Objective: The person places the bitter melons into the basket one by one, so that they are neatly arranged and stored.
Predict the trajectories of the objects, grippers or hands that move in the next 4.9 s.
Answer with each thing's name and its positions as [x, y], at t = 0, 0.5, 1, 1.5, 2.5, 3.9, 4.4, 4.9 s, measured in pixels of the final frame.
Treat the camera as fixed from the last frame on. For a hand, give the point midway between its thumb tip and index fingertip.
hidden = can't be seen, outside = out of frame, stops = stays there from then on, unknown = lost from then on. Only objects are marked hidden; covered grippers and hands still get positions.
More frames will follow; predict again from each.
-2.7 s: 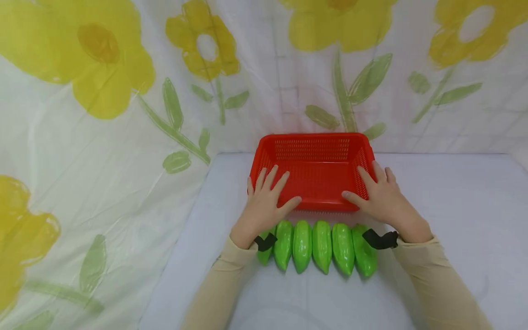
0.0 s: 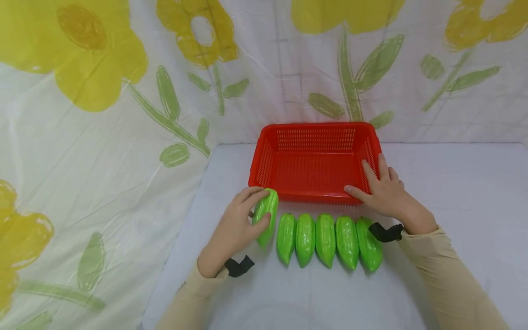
green bitter melon: [266, 217] [283, 163] [290, 153] [285, 164] [284, 167] [279, 161] stops
left hand: [266, 204] [285, 150] [292, 141] [288, 150] [285, 152] [284, 160] [286, 192] [292, 214]

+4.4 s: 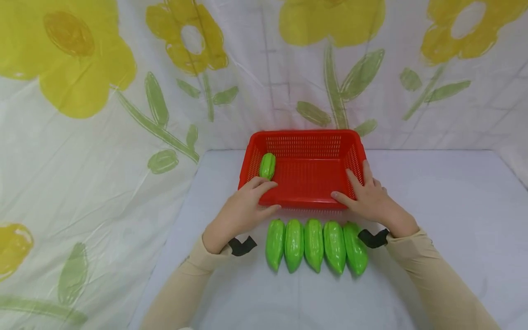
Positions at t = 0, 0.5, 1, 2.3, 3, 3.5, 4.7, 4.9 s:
green bitter melon: [275, 244] [275, 244] [275, 244] [276, 244] [273, 231] [274, 201] [282, 168] [281, 166]
left hand: [275, 198] [280, 219] [281, 235] [280, 233] [279, 220] [279, 191] [285, 159] [286, 159]

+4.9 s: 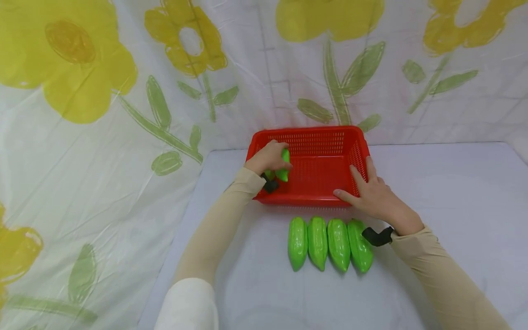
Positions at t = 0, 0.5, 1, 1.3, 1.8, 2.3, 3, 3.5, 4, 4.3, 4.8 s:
green bitter melon: [283, 165] [284, 168] [285, 175] [285, 175] [286, 175] [286, 176] [287, 175] [283, 168] stops
left hand: [287, 157] [290, 158] [290, 164] [290, 165] [291, 163] [290, 163] [289, 165] [294, 155] [294, 160] [292, 171] [296, 201]

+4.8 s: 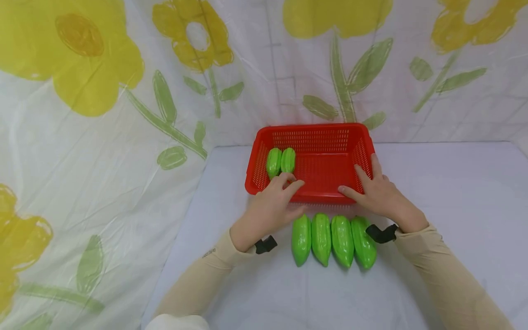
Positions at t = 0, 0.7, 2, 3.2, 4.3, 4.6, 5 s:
green bitter melon: [301, 239] [301, 239] [303, 239] [303, 231] [306, 167] stops
left hand: [301, 197] [305, 231] [308, 237] [312, 228] [312, 159] stops

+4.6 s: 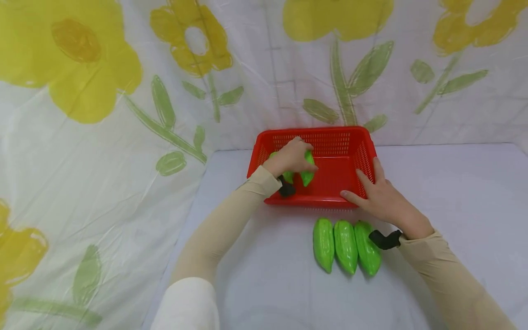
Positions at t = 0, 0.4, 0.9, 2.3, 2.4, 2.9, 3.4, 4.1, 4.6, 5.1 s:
left hand: [312, 160] [310, 162] [309, 164] [310, 165] [311, 165] [317, 161] [325, 164] [334, 206] [334, 237] [336, 240]

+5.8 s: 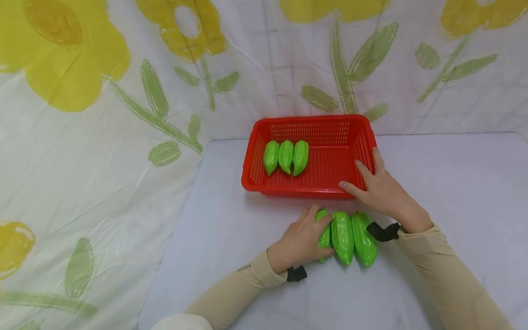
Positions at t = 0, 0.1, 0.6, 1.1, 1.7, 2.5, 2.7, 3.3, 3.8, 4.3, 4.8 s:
green bitter melon: [323, 235] [323, 235] [323, 234] [323, 233] [323, 213] [322, 159] [322, 154] [319, 157] [318, 162] [316, 168] [316, 169]
left hand: [330, 235] [330, 235] [329, 234] [332, 234] [333, 217] [328, 154] [328, 149] [326, 150] [325, 153] stops

